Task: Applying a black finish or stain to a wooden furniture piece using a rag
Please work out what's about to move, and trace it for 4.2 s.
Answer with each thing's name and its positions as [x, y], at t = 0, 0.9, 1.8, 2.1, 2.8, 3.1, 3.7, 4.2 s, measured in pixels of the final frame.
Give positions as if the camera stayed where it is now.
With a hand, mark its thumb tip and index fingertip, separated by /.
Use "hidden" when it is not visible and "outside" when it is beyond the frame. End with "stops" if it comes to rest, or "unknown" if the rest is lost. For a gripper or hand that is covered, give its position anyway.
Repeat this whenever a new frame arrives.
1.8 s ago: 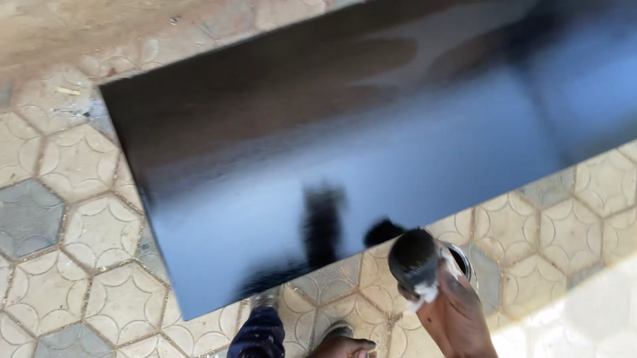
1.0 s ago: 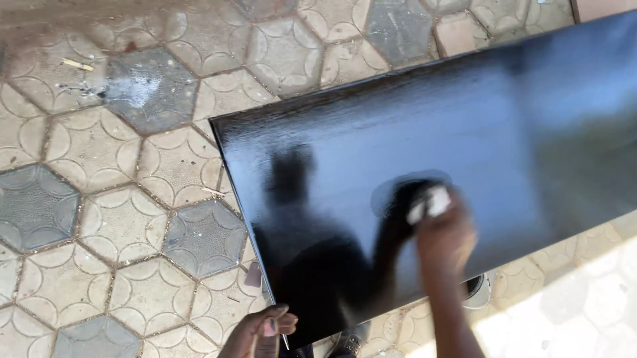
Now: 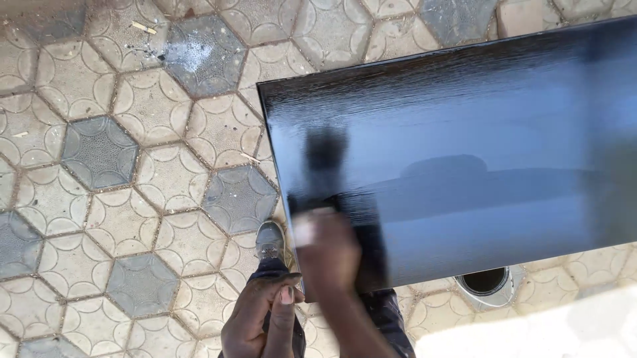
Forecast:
stained white rag pad: [308, 227] [298, 214] [247, 198] [545, 149] [465, 151] outside [249, 160] [491, 285]
left hand: [290, 289]/[305, 283] [310, 269]/[323, 260] [269, 249]/[281, 237] [229, 246]/[244, 236] [363, 204]/[371, 203] [516, 187]/[511, 190] [300, 249]/[313, 241] [421, 338]/[419, 345]
right hand: [314, 232]/[317, 218] [313, 226]/[320, 205] [300, 207]/[296, 178] [529, 146]/[534, 141] [466, 170]/[467, 142] outside [256, 169]/[259, 157] [489, 276]/[481, 289]

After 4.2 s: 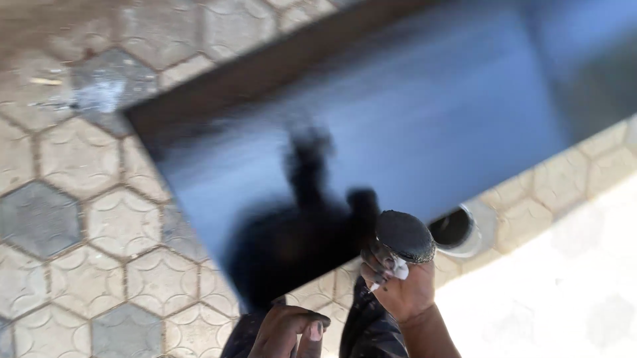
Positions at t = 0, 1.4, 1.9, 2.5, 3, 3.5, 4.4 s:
stained white rag pad: [402, 244] [445, 235] [439, 216] [436, 216] [444, 225] [436, 227] [496, 235]
left hand: [316, 320]/[326, 326] [419, 214]/[416, 226] [451, 220]/[439, 219] [447, 225]/[437, 225] [442, 233]/[434, 232] [443, 237]/[437, 236] [439, 268]/[436, 268]
right hand: [401, 235]/[392, 250] [447, 233]/[442, 233] [443, 223]/[439, 216] [436, 218]/[434, 222] [449, 227]/[450, 224] [444, 222]/[436, 226] [505, 228]/[487, 222]

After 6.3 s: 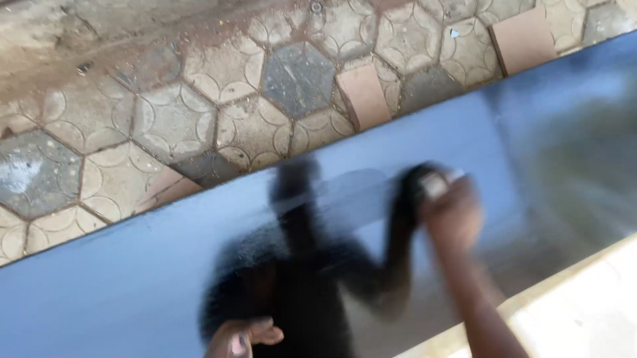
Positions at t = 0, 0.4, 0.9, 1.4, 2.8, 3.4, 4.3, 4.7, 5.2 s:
stained white rag pad: [436, 184] [404, 187] [406, 181] [285, 207] [110, 235] outside [469, 311] [370, 344] outside
left hand: [254, 333]/[274, 332] [259, 357]/[288, 342] [255, 338]/[282, 325] outside/[236, 339] outside outside outside outside outside
right hand: [431, 189]/[434, 175] [394, 189]/[402, 173] [402, 183]/[413, 164] [284, 217]/[289, 196] [107, 230]/[122, 215] outside [464, 310]/[481, 304] [371, 342]/[379, 336] outside

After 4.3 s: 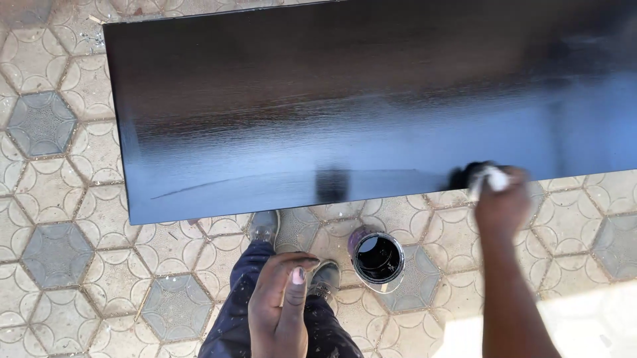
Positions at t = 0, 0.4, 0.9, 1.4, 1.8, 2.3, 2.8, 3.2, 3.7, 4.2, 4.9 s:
stained white rag pad: [488, 180] [388, 188] [126, 217] [317, 276] [392, 292] [377, 272] outside outside outside outside outside
purple paint can: [376, 256] [376, 256] [376, 256] [376, 256] [376, 256] [375, 261] outside outside outside outside outside
left hand: [295, 270]/[318, 267] [234, 297]/[260, 293] [77, 306]/[109, 297] [245, 290]/[255, 289] [328, 311]/[327, 312] [329, 321]/[328, 317] outside outside outside outside outside
right hand: [483, 178]/[501, 173] [390, 183]/[398, 183] [133, 230]/[135, 212] [312, 275]/[326, 273] [388, 285]/[388, 288] [379, 274]/[382, 272] outside outside outside outside outside

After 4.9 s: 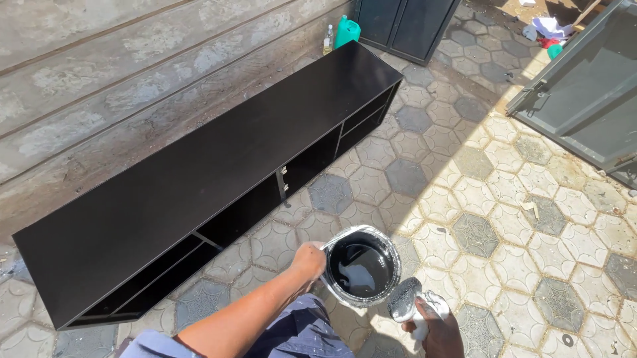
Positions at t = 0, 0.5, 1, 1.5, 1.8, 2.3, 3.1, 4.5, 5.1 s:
stained white rag pad: [413, 303] [416, 225] [407, 145] [437, 110] [435, 119] [429, 131] [437, 134] [395, 116] [378, 157]
purple paint can: [360, 266] [379, 206] [378, 146] [414, 122] [440, 107] [447, 111] [440, 116] [392, 103] [361, 156]
left hand: [314, 266]/[327, 266] [333, 215]/[346, 209] [344, 140]/[347, 135] [390, 131]/[388, 127] [424, 114]/[412, 113] [425, 120]/[415, 117] [420, 120]/[414, 119] [372, 104]/[365, 108] [357, 165]/[350, 166]
right hand: [416, 307]/[416, 299] [424, 224]/[425, 221] [414, 142]/[414, 144] [440, 102]/[434, 106] [439, 117]/[430, 115] [438, 123]/[432, 128] [437, 130]/[431, 134] [392, 108]/[391, 117] [377, 155]/[378, 155]

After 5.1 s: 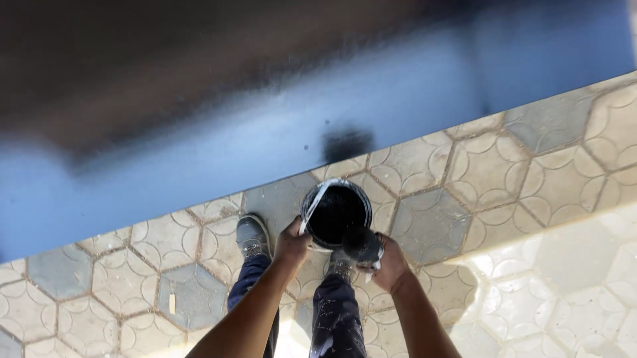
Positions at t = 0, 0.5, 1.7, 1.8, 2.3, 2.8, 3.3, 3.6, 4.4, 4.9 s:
stained white rag pad: [363, 247] [331, 242] [210, 175] [228, 163] outside [429, 109] [72, 218] [287, 132] [538, 33] [68, 169]
purple paint can: [336, 213] [310, 217] hidden hidden [307, 223] stops
left hand: [309, 236]/[308, 215] [286, 235]/[280, 230] [113, 258]/[145, 252] [125, 254]/[162, 251] [315, 220]/[334, 225] [199, 225]/[227, 229] [1, 275]/[53, 260] [96, 211]/[134, 208] [277, 188]/[304, 190] [129, 291]/[157, 289]
right hand: [367, 235]/[365, 244] [337, 239]/[331, 242] [218, 182]/[221, 161] [232, 185]/[231, 161] outside [431, 102]/[438, 96] [80, 227]/[82, 217] [289, 164]/[291, 124] [539, 26]/[552, 16] [65, 168]/[87, 151]

